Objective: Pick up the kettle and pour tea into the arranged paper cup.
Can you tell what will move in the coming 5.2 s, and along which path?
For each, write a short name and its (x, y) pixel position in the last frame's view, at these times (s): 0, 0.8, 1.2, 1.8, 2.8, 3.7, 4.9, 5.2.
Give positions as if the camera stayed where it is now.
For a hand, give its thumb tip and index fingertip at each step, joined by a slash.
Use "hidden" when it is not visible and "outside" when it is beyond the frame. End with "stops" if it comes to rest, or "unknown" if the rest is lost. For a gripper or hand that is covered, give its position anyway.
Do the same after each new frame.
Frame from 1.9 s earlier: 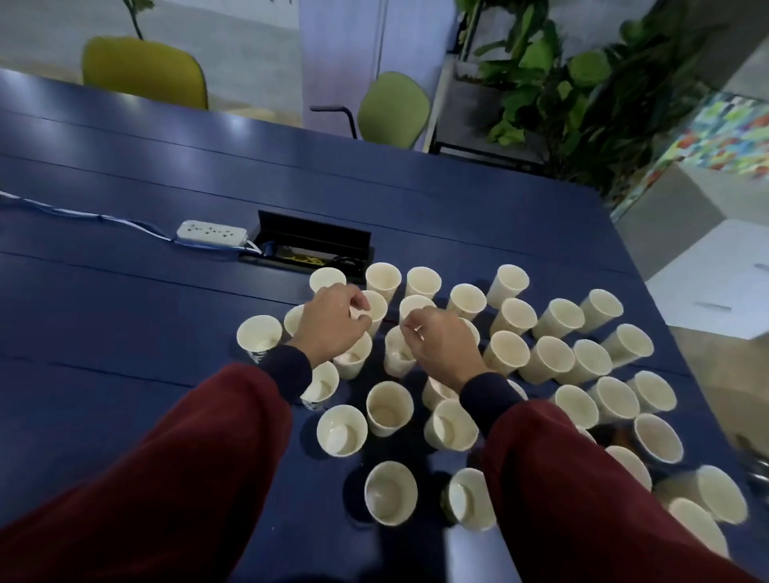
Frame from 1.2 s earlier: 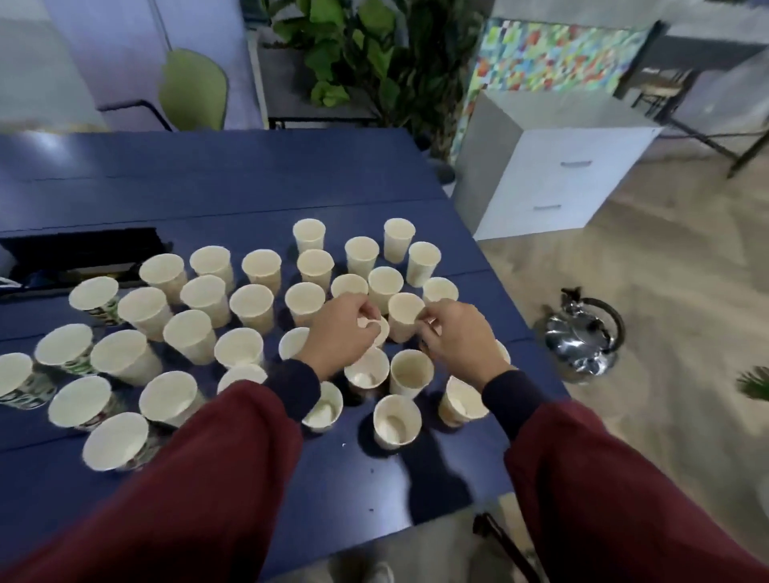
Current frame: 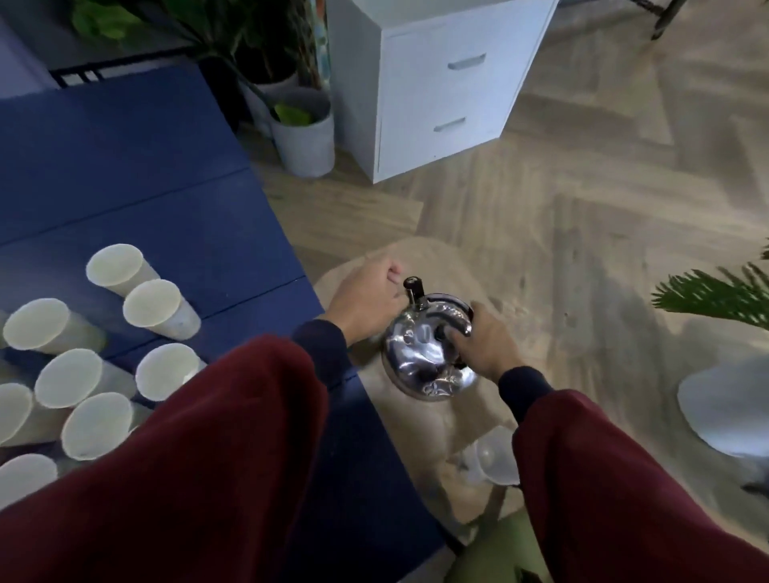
stainless steel kettle: (429, 347) (436, 352) (435, 349) (382, 402) (314, 577) (341, 537) (339, 544) (343, 537)
left hand: (398, 292)/(402, 275) (409, 312)/(416, 304) (394, 301)/(412, 278) (265, 333)/(272, 333) (245, 526)/(224, 449) (264, 510)/(243, 456) (262, 514)/(236, 457) (260, 520)/(230, 465)
right hand: (443, 327)/(465, 324) (439, 300)/(442, 330) (438, 286)/(444, 317) (389, 305)/(424, 351) (299, 465)/(365, 530) (279, 449)/(353, 484) (287, 441)/(352, 502) (276, 444)/(354, 481)

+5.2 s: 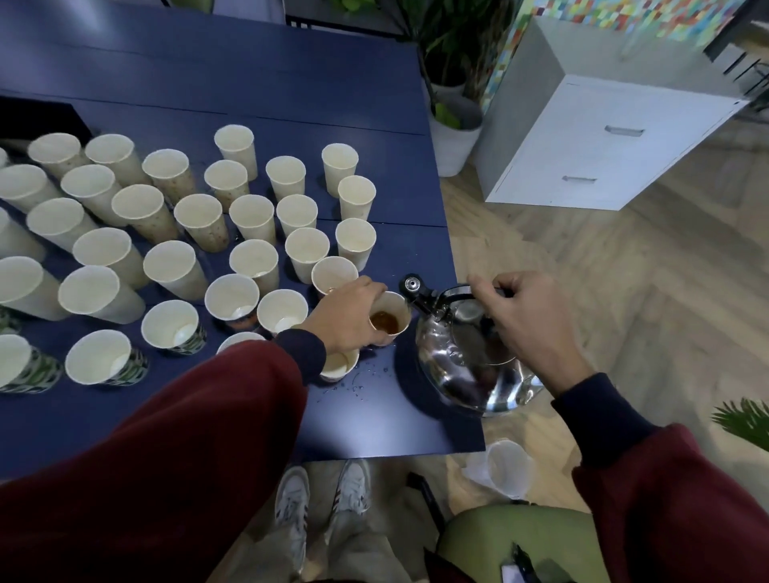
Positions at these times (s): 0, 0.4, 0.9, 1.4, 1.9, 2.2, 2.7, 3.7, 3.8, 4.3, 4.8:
stainless steel kettle: (477, 355) (475, 360) (453, 406) (462, 415) (461, 413) (464, 413) (453, 411) (452, 243) stops
paper cup with orange print: (338, 363) (338, 363) (366, 356) stops
left hand: (395, 344)/(383, 305) (377, 354)/(358, 300) (365, 389)/(362, 343) (380, 394)/(370, 335) (379, 394)/(370, 335) (379, 394)/(370, 334) (372, 384)/(362, 331) (354, 298)/(331, 257) (356, 298)/(329, 255) (362, 296)/(335, 256) (363, 295)/(335, 259)
right hand: (474, 273)/(510, 316) (479, 279)/(516, 323) (483, 314)/(511, 364) (449, 329)/(484, 373) (445, 329)/(473, 367) (448, 328)/(475, 368) (458, 318)/(490, 365) (428, 161)/(469, 197) (422, 167)/(466, 198) (412, 175)/(464, 197) (416, 174)/(457, 204)

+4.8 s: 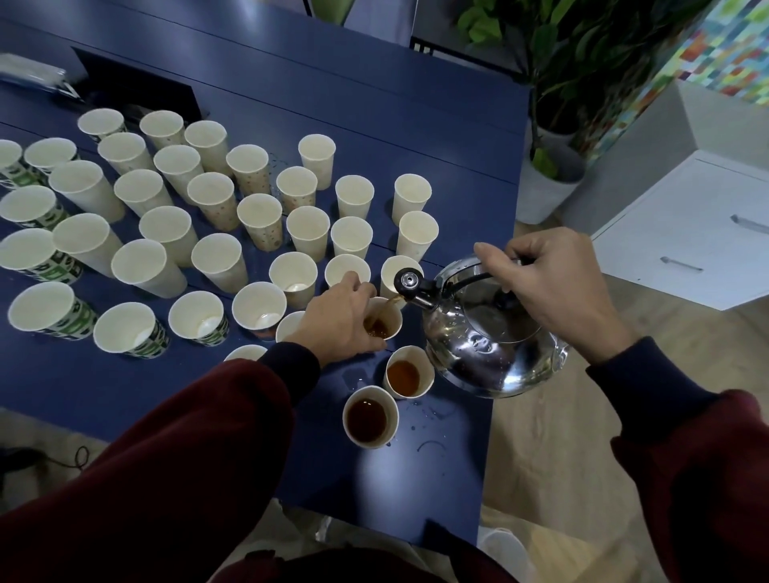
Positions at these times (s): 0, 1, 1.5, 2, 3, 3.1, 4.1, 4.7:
stainless steel kettle: (491, 331) (496, 286) (511, 283) (511, 286) (501, 235) (501, 236) (508, 239) (499, 210)
left hand: (389, 344)/(373, 296) (407, 290)/(408, 263) (415, 297)/(418, 266) (414, 294)/(415, 264) (425, 248)/(407, 215) (425, 246)/(407, 216) (426, 239)/(410, 211) (413, 187)/(402, 171)
right hand: (479, 241)/(517, 287) (495, 209)/(521, 250) (497, 213)/(532, 249) (500, 213)/(531, 251) (500, 165)/(537, 200) (494, 166)/(526, 202) (499, 165)/(523, 202) (528, 130)/(541, 171)

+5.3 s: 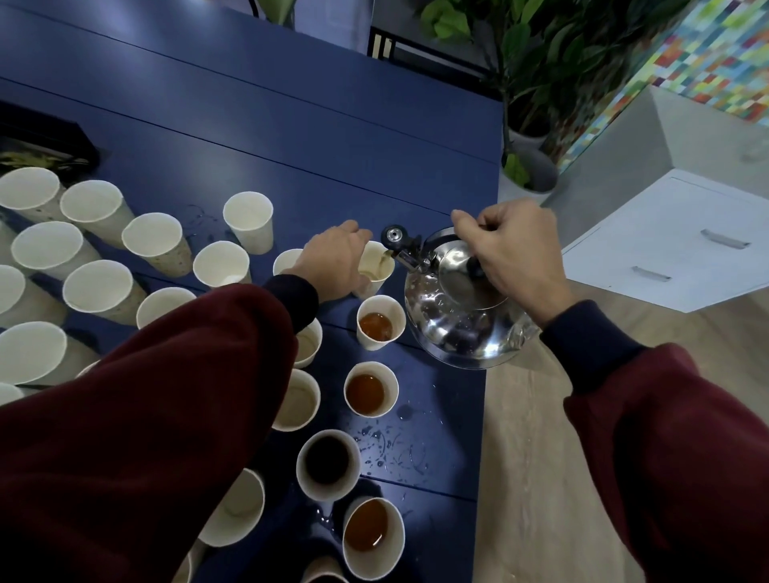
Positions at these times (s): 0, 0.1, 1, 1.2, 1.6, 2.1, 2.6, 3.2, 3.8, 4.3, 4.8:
stainless steel kettle: (469, 302) (467, 302) (467, 296) (471, 290) (433, 319) (358, 322) (355, 322) (370, 318) (344, 353) (363, 429) (385, 425)
left hand: (372, 286)/(365, 251) (370, 283)/(364, 251) (365, 271)/(366, 236) (349, 268)/(345, 236) (289, 285)/(279, 254) (288, 288)/(271, 254) (298, 287)/(273, 258) (295, 282)/(274, 253) (266, 308)/(269, 294) (280, 366)/(277, 320) (290, 365)/(277, 324)
right hand: (458, 205)/(486, 248) (456, 206)/(478, 250) (476, 190)/(498, 248) (512, 177)/(509, 228) (463, 169)/(467, 225) (356, 181)/(392, 246) (356, 183)/(372, 244) (369, 186)/(381, 242) (355, 197)/(389, 279) (350, 286)/(372, 342) (367, 291)/(391, 343)

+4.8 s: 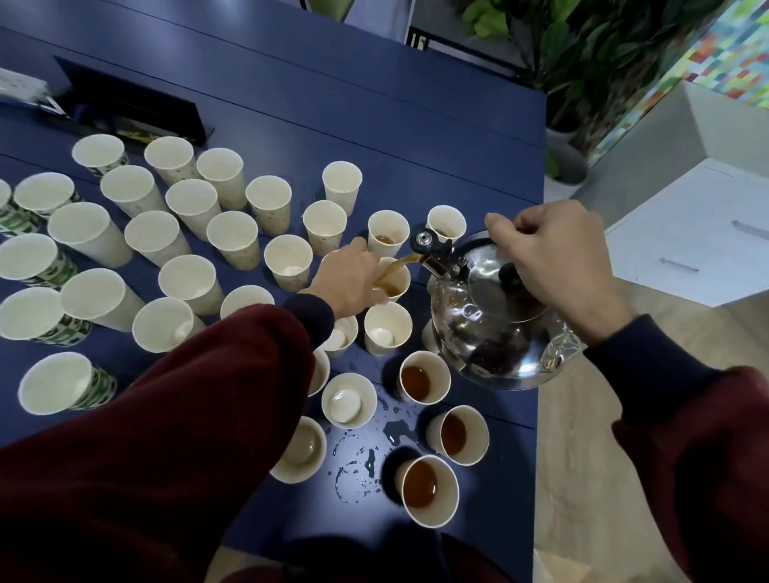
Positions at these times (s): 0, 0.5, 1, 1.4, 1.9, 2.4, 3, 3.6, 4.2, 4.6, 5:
stainless steel kettle: (501, 316) (505, 308) (398, 318) (263, 305) (226, 310) (237, 329) (266, 365) (273, 347) (288, 355) (284, 348) (249, 354)
white paper cup: (387, 327) (387, 327) (387, 327) (387, 327) (382, 324) (389, 320) (390, 320) (391, 310) (396, 316) (389, 327) (384, 335)
left hand: (390, 298)/(376, 266) (399, 229)/(391, 228) (416, 178)/(413, 250) (258, 160)/(269, 205) (238, 179)/(202, 231) (271, 215)/(214, 252) (339, 261)/(265, 275) (355, 257)/(294, 267) (359, 255)/(297, 264) (334, 239)/(265, 251) (296, 241)/(218, 263)
right hand: (495, 211)/(506, 255) (539, 171)/(544, 251) (418, 162)/(392, 233) (390, 237)/(389, 265) (353, 358)/(399, 324) (369, 335)/(405, 313) (366, 341)/(392, 298) (375, 333)/(397, 282) (375, 336)/(402, 301) (376, 344)/(398, 309) (367, 352)/(391, 304)

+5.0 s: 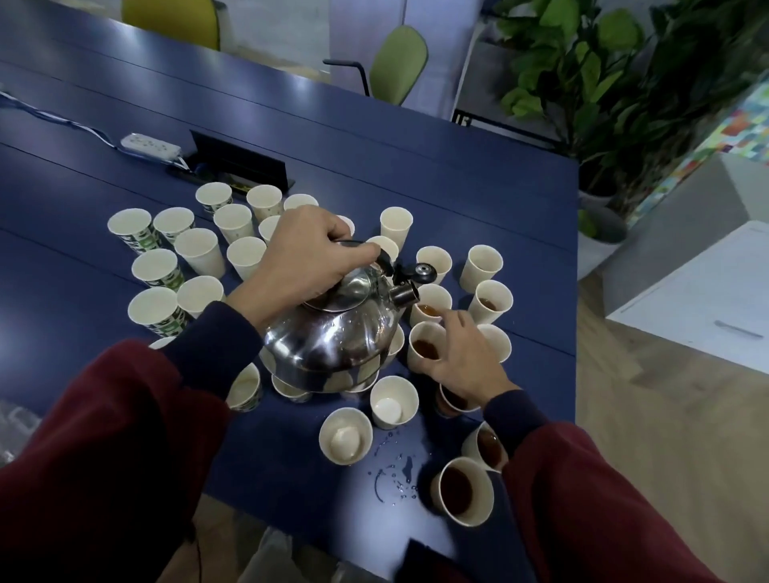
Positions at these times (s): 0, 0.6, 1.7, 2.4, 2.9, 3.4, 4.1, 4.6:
stainless steel kettle: (330, 327) (262, 348) (224, 373) (275, 384) (279, 398) (246, 399) (167, 418) (133, 430)
white paper cup: (393, 402) (393, 398) (368, 370) (390, 379) (403, 384) (410, 418) (403, 428) (403, 428)
white paper cup: (346, 436) (346, 436) (346, 436) (346, 436) (346, 436) (346, 436) (337, 437) (296, 436)
left hand: (374, 246)/(319, 257) (332, 267)/(269, 270) (325, 305)/(259, 297) (362, 317)/(310, 316) (348, 314)/(289, 323) (306, 313)/(239, 319) (258, 348)/(182, 353) (245, 381)/(172, 371)
right hand: (413, 358)/(435, 320) (380, 410)/(405, 375) (352, 386)/(375, 342) (363, 389)/(395, 358) (379, 393)/(411, 361) (391, 429)/(413, 392) (311, 454)/(348, 424) (270, 448)/(304, 405)

